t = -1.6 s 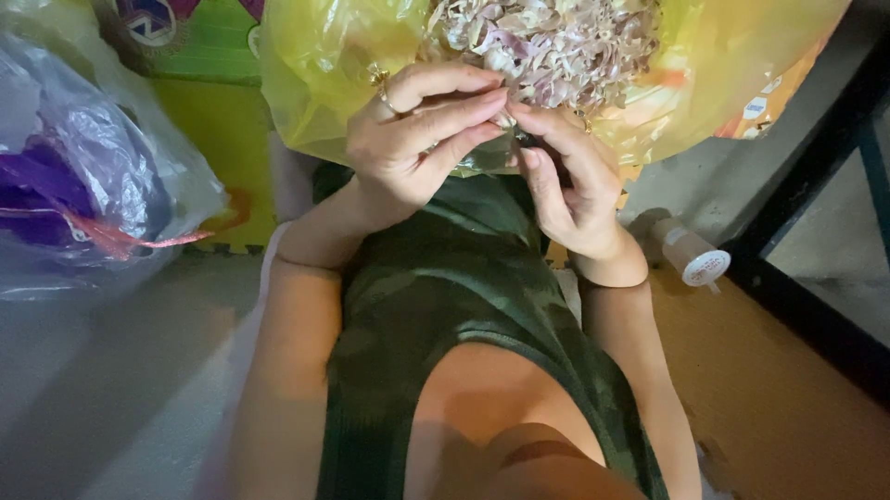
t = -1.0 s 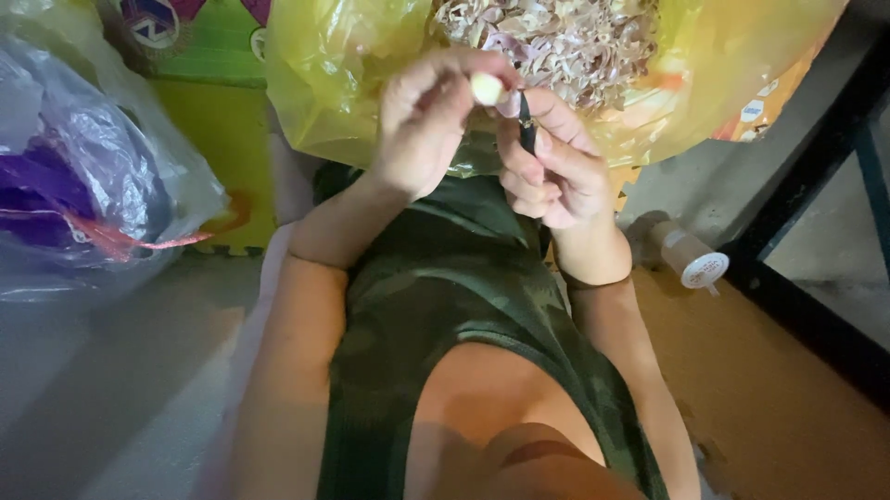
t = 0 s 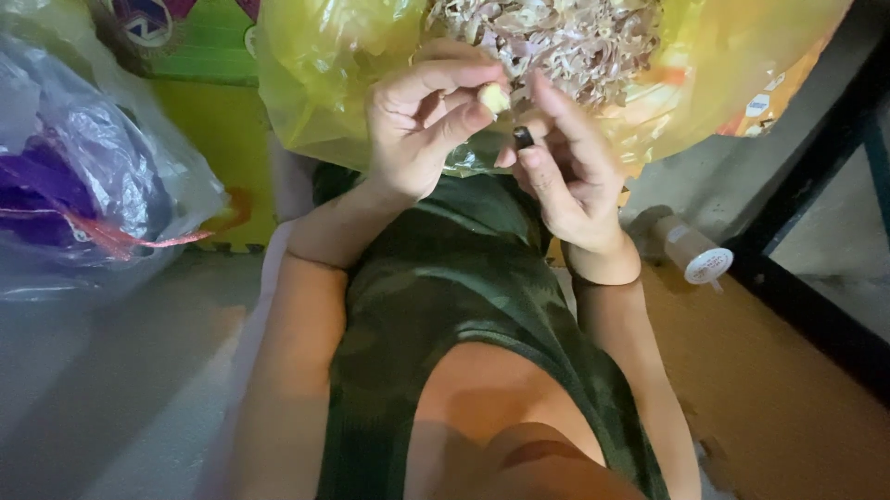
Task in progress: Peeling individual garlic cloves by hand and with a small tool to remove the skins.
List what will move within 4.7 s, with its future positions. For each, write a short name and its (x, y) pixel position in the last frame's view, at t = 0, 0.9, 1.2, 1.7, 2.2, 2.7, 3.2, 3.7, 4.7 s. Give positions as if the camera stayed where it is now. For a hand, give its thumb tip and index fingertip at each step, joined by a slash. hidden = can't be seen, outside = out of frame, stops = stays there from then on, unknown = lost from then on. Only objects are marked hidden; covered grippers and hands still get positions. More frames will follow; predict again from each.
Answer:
small black-handled knife: (523, 137) (521, 127) (531, 128) (533, 129) (554, 121) (581, 95) (532, 151) (522, 145) (534, 150)
plump garlic clove: (494, 99) (495, 105) (495, 106) (494, 98) (472, 75) (500, 98) (490, 97) (494, 105) (505, 113)
left hand: (488, 110)/(490, 75) (492, 120)/(494, 83) (484, 111)/(488, 70) (497, 118)/(489, 67) (470, 93)/(478, 41) (492, 109)/(504, 73) (480, 104)/(489, 68) (486, 114)/(490, 86) (500, 131)/(502, 98)
right hand: (533, 149)/(557, 70) (521, 143)/(512, 99) (535, 143)/(520, 95) (543, 144)/(530, 97) (563, 123)/(565, 40) (549, 93)/(539, 81) (540, 156)/(562, 86) (521, 163)/(517, 114) (536, 165)/(543, 92)

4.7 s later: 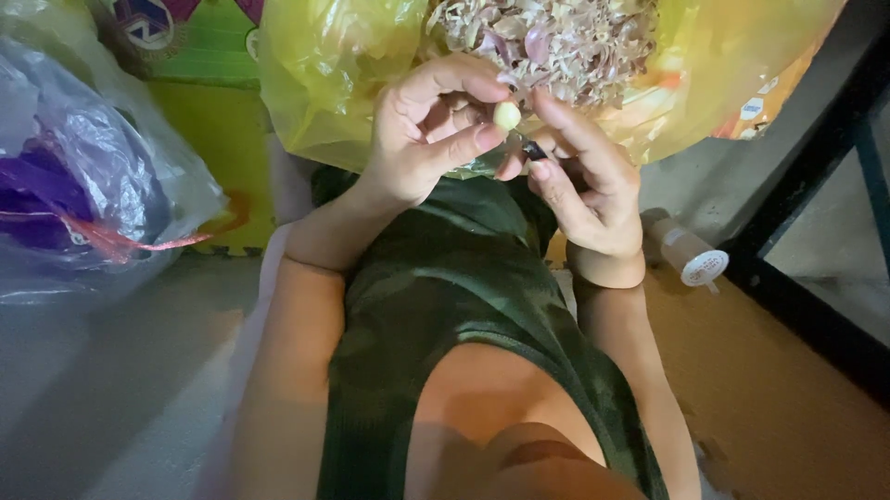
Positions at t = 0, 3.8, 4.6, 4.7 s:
small black-handled knife: (534, 151) hidden (569, 137) (542, 152)
slender garlic clove: hidden hidden (509, 120) (508, 101)
left hand: (501, 133)/(503, 101) outside (500, 136)/(507, 116) (498, 116)/(503, 87)
right hand: (536, 166)/(543, 95) (586, 135)/(629, 60) (576, 153)/(582, 80) (545, 164)/(557, 89)

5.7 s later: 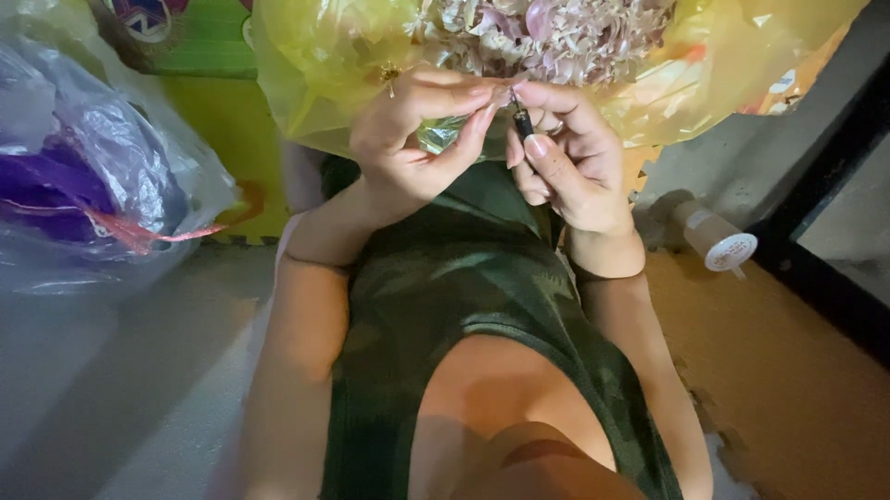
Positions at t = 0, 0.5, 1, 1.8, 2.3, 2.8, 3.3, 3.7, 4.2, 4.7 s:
small black-handled knife: (523, 124) (519, 121) (523, 113) (547, 134) (539, 142) (532, 132) (523, 124) (564, 91) (545, 122) (557, 116)
slender garlic clove: (501, 96) (500, 111) (496, 85) (448, 64) (491, 102) (496, 106) (498, 80) (514, 101) (513, 89) (516, 86)
left hand: (493, 107)/(483, 99) (494, 116)/(496, 109) (476, 88)/(479, 64) (438, 74)/(431, 47) (492, 115)/(482, 90) (492, 112)/(496, 76) (491, 99)/(498, 54) (504, 120)/(507, 93) (503, 104)/(506, 76) (503, 93)/(503, 80)
right hand: (534, 142)/(518, 91) (529, 138)/(510, 97) (533, 133)/(514, 93) (559, 164)/(529, 125) (551, 152)/(568, 80) (540, 149)/(525, 106) (535, 141)/(519, 97) (567, 112)/(561, 62) (558, 144)/(542, 75) (565, 145)/(556, 78)

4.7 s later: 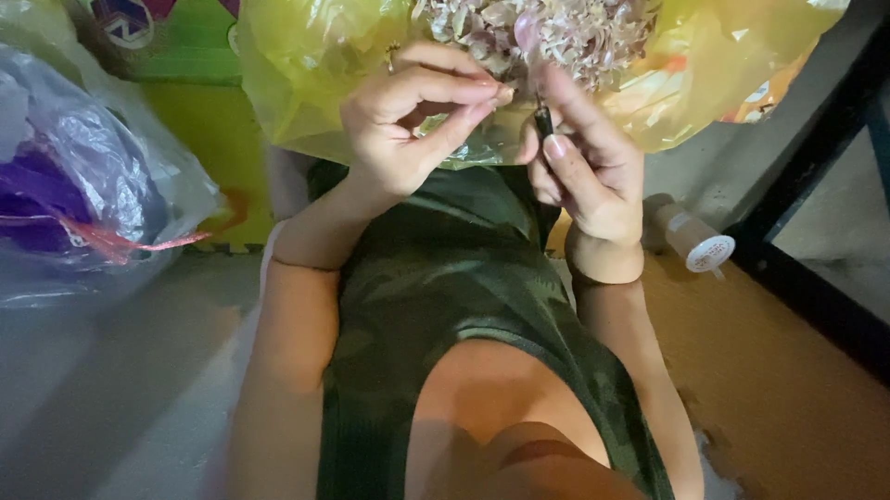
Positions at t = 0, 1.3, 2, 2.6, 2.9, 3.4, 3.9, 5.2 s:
small black-handled knife: (544, 124) (524, 153) (520, 150) (524, 137) (522, 142) (520, 130) (529, 123) (544, 140)
slender garlic clove: (503, 94) (507, 123) (504, 124) (510, 116) (508, 115) (500, 110) (502, 96) (515, 111)
left hand: (491, 101)/(492, 88) (495, 130)/(489, 130) (506, 140)/(513, 116) (500, 141)/(508, 136) (497, 120)/(507, 116) (493, 135)/(481, 102) (477, 107)/(470, 88) (521, 121)/(526, 93)
right hand: (552, 151)/(542, 86) (531, 170)/(520, 115) (520, 165)/(517, 116) (530, 154)/(521, 103) (531, 154)/(522, 101) (528, 146)/(510, 103) (533, 149)/(510, 107) (551, 161)/(535, 122)

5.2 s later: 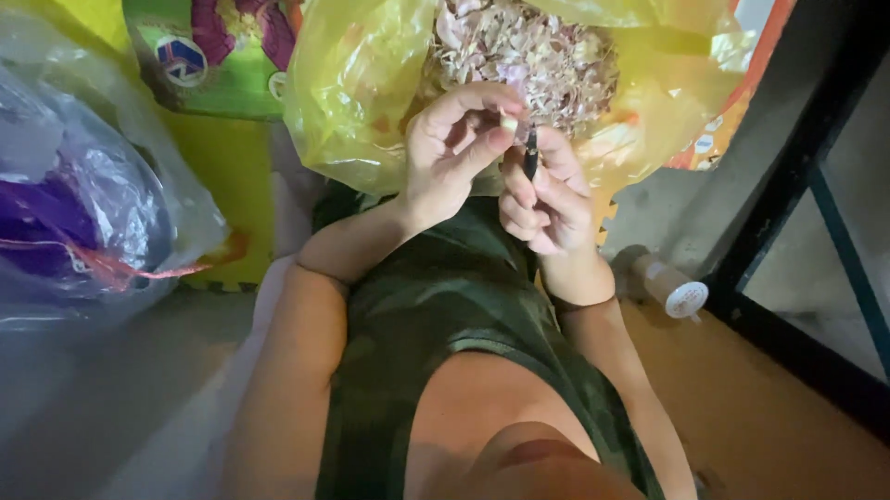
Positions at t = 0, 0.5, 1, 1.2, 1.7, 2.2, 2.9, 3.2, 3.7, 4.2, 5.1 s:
small black-handled knife: (530, 154) (539, 155) (536, 146) (539, 147) (517, 162) (539, 143) (517, 155) (525, 143) (540, 157) (550, 152) (549, 165)
slender garlic clove: (508, 125) (493, 129) (494, 134) (502, 128) (501, 138) (496, 137) (502, 133) (502, 135) (495, 135) (503, 151) (511, 152)
left hand: (512, 133)/(516, 111) (493, 140)/(493, 107) (499, 146)/(496, 117) (499, 139)/(502, 102) (503, 149)/(494, 123) (492, 146)/(486, 116) (500, 142)/(495, 125) (500, 146)/(494, 118) (491, 138)/(506, 115) (499, 150)/(513, 138) (513, 152)/(522, 143)
right hand: (536, 172)/(523, 139) (544, 165)/(564, 104) (533, 163)/(530, 123) (547, 153)/(557, 96) (521, 175)/(517, 132) (545, 157)/(542, 116) (517, 170)/(513, 133) (532, 156)/(533, 115) (547, 161)/(539, 92) (558, 159)/(526, 94) (550, 170)/(566, 83)

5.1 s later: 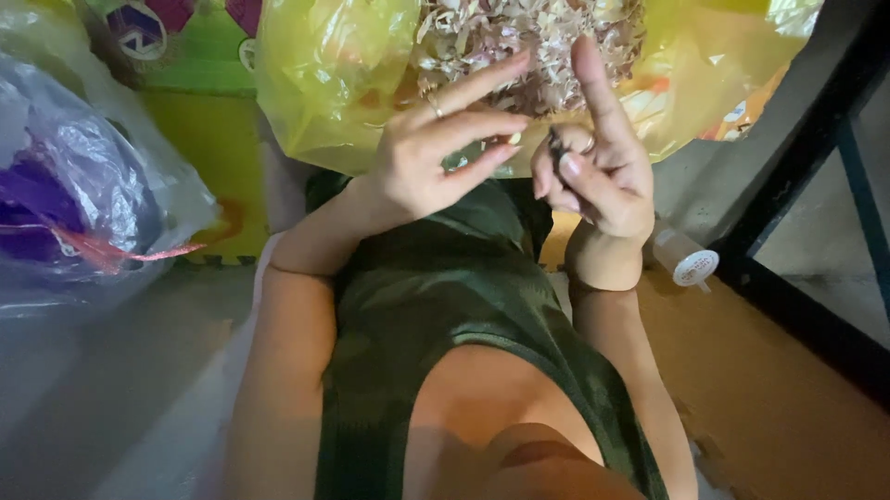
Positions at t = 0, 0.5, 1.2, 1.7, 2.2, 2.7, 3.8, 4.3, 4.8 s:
small black-handled knife: (558, 151) (524, 173) (512, 168) (509, 171) (504, 170) (508, 158) (522, 155) (531, 168) (512, 174)
slender garlic clove: (515, 139) (495, 141) (488, 134) (487, 138) (486, 134) (490, 116) (493, 121) (489, 148) (490, 150)
left hand: (518, 138)/(528, 129) (497, 158)/(492, 124) (480, 134)/(487, 113) (487, 134)/(487, 118) (490, 130)/(488, 117) (490, 122)/(488, 110) (509, 158)/(499, 86) (499, 171)/(484, 107) (502, 178)/(490, 105)
right hand: (560, 158)/(581, 53) (528, 189)/(532, 138) (518, 180)/(512, 140) (516, 182)/(507, 147) (515, 177)/(502, 147) (510, 170)/(506, 134) (536, 169)/(523, 133) (552, 168)/(550, 126) (521, 188)/(509, 144)

